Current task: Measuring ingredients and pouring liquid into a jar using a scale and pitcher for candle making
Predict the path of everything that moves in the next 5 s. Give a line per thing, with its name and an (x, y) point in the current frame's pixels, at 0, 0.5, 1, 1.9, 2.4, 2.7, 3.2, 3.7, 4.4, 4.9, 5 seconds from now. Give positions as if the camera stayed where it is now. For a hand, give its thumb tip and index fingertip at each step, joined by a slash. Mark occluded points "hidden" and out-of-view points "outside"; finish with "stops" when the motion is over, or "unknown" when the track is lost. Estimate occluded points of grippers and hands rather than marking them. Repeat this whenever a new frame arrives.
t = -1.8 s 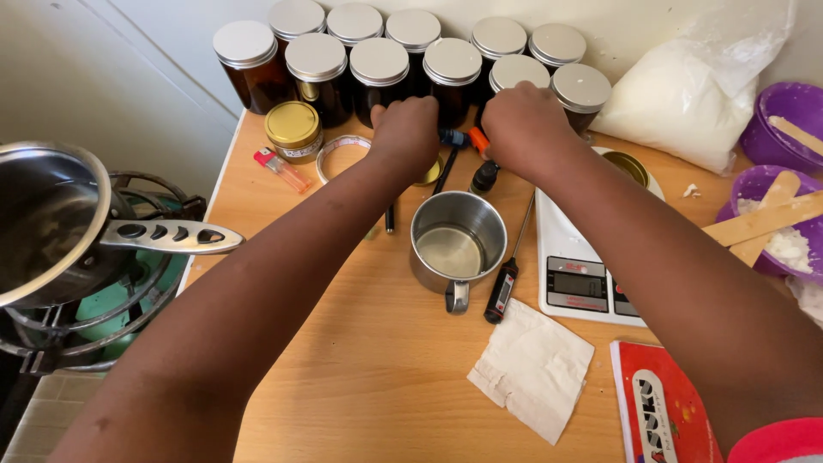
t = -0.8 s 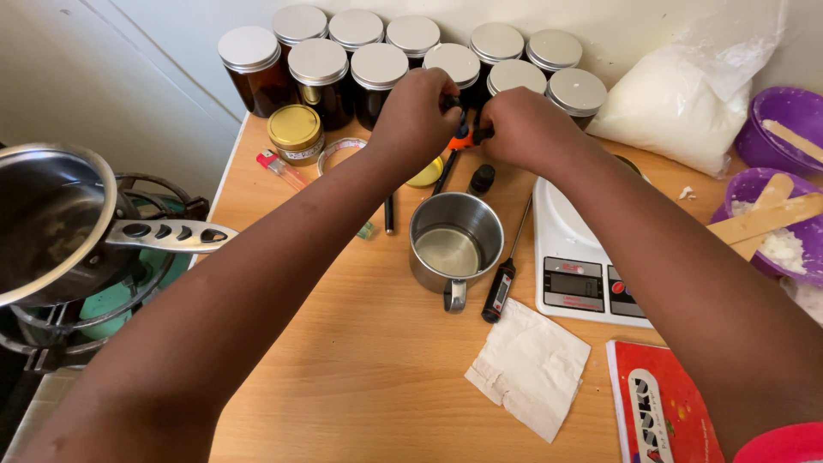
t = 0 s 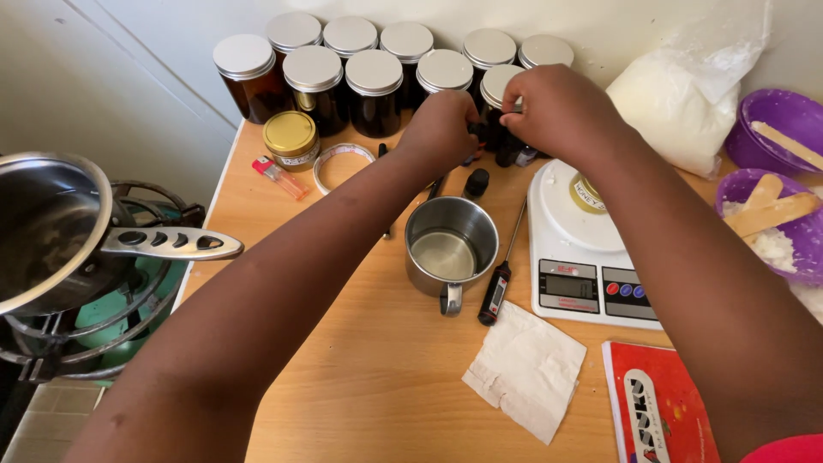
small dark bottle with pale label: (476, 185) (476, 185) (475, 187) (464, 172) (464, 171) (465, 169) (472, 161) stops
small dark bottle with purple label: (526, 156) (526, 156) (526, 156) (526, 156) (526, 165) (506, 171) (493, 164) stops
left hand: (470, 145)/(471, 137) (462, 144)/(470, 116) (486, 173)/(474, 164) (465, 168)/(476, 149) (468, 164)/(467, 146) (463, 162)/(466, 145) (472, 153)/(473, 134) (465, 132)/(455, 119) (377, 275)/(379, 253) outside/(532, 415) outside/(525, 419)
right hand: (506, 120)/(510, 120) (519, 144)/(516, 133) (511, 145)/(516, 139) (548, 125)/(541, 128) (534, 158)/(535, 152) (517, 165)/(513, 151) (503, 154)/(501, 145) (524, 137)/(532, 153) (467, 350)/(446, 309) (498, 298)/(490, 316) (502, 291)/(495, 308)

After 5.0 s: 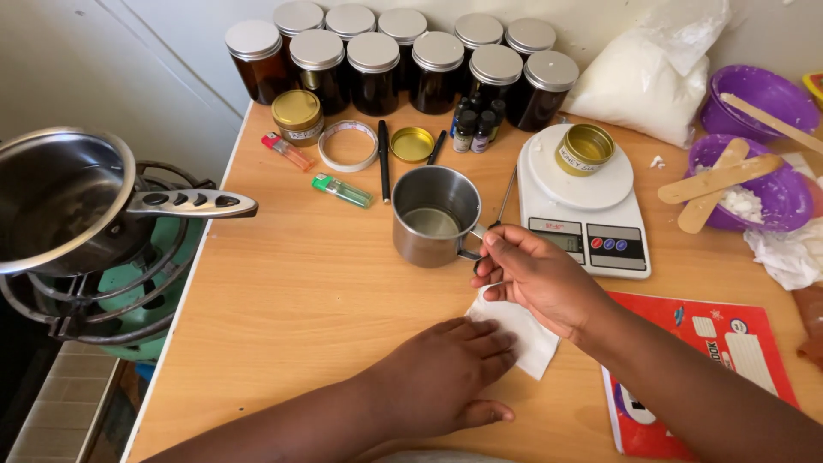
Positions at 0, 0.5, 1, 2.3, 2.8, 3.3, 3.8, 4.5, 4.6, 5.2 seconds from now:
stainless steel mug: (435, 215) (451, 226) (451, 225) (447, 227) (445, 229) (447, 215) (456, 203) (459, 202) (460, 195) (467, 198)
white paper napkin: (519, 334) (445, 326) (444, 315) (444, 315) (444, 315) (447, 315) (434, 304) (433, 287) stops
left hand: (510, 417)/(514, 352) (437, 317)/(407, 319) (393, 260)/(398, 206) (383, 248)/(390, 200) (383, 249)/(387, 204) (437, 330)/(441, 318) (418, 323)/(412, 309) (420, 309)/(411, 296) stops
right hand: (491, 238)/(485, 255) (518, 222)/(515, 245) (519, 220)/(512, 250) (512, 225)/(507, 256) (511, 225)/(506, 256) (511, 222)/(509, 247) (521, 212)/(515, 238) (522, 210)/(512, 236) (526, 205)/(515, 231) (532, 203)/(524, 230)

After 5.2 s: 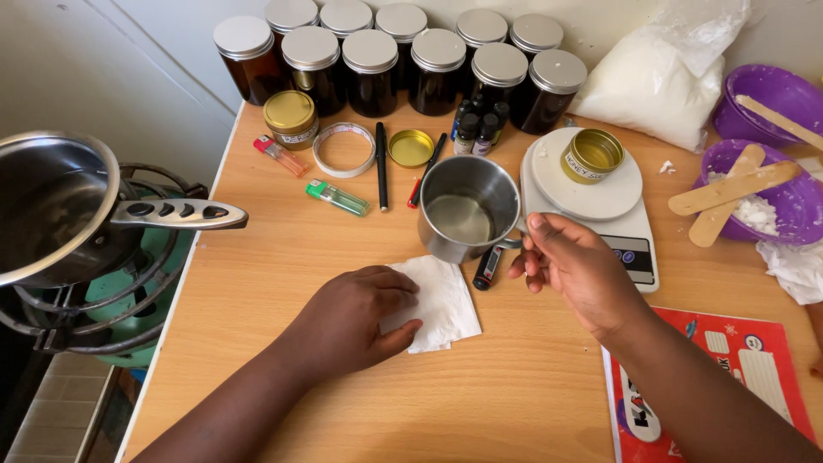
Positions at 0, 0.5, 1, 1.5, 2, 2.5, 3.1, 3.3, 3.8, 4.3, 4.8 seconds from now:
stainless steel mug: (468, 207) (467, 202) (455, 212) (462, 208) (465, 208) (518, 148) (686, 88) (687, 93) (679, 98) (676, 104) (664, 112)
right hand: (536, 217)/(527, 244) (535, 216)/(524, 243) (521, 221)/(512, 250) (526, 219)/(517, 247) (531, 218)/(521, 246) (587, 188)/(574, 200) (731, 134)/(718, 150) (728, 136)/(717, 150) (728, 138)/(716, 146) (723, 141)/(713, 153) (706, 145)/(699, 159)

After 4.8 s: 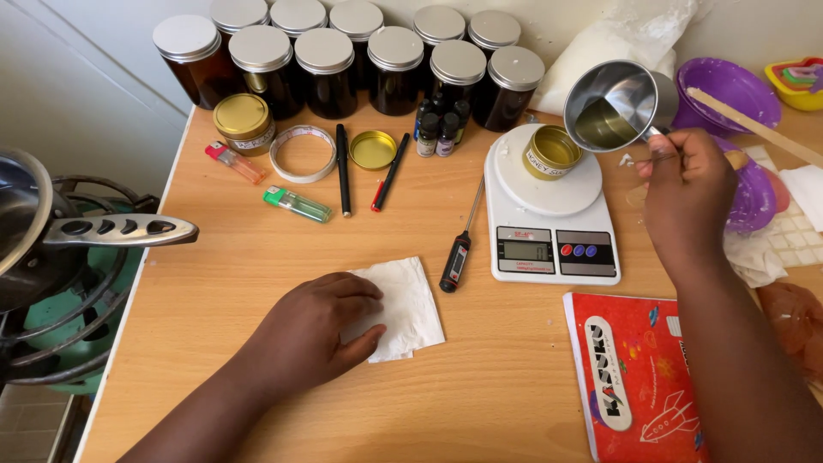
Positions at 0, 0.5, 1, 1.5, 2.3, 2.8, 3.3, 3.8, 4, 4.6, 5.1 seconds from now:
right hand: (659, 138)/(653, 151) (653, 135)/(649, 145) (647, 137)/(644, 150) stops

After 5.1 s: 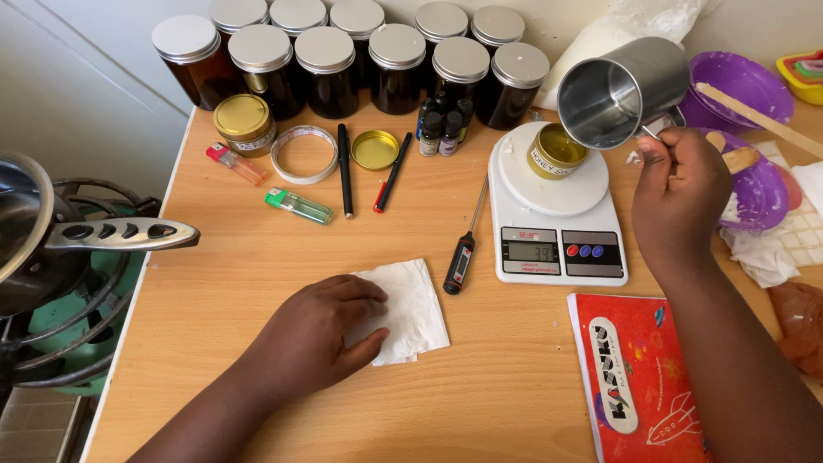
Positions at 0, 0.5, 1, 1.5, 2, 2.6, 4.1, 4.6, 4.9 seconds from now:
right hand: (651, 135)/(652, 149) (650, 134)/(654, 148) (654, 133)/(655, 148) (656, 134)/(660, 148) (653, 135)/(659, 150) (654, 136)/(656, 152) (654, 161)/(640, 152) stops

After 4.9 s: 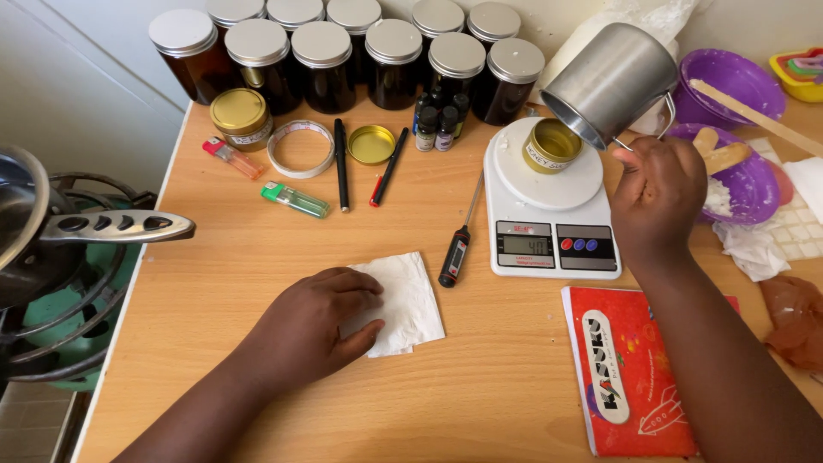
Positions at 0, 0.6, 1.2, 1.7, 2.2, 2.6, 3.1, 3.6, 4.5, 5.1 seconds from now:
right hand: (648, 155)/(628, 147) (652, 152)/(629, 147) (651, 149)/(630, 146) (650, 152)/(626, 148) (646, 155)/(619, 153) stops

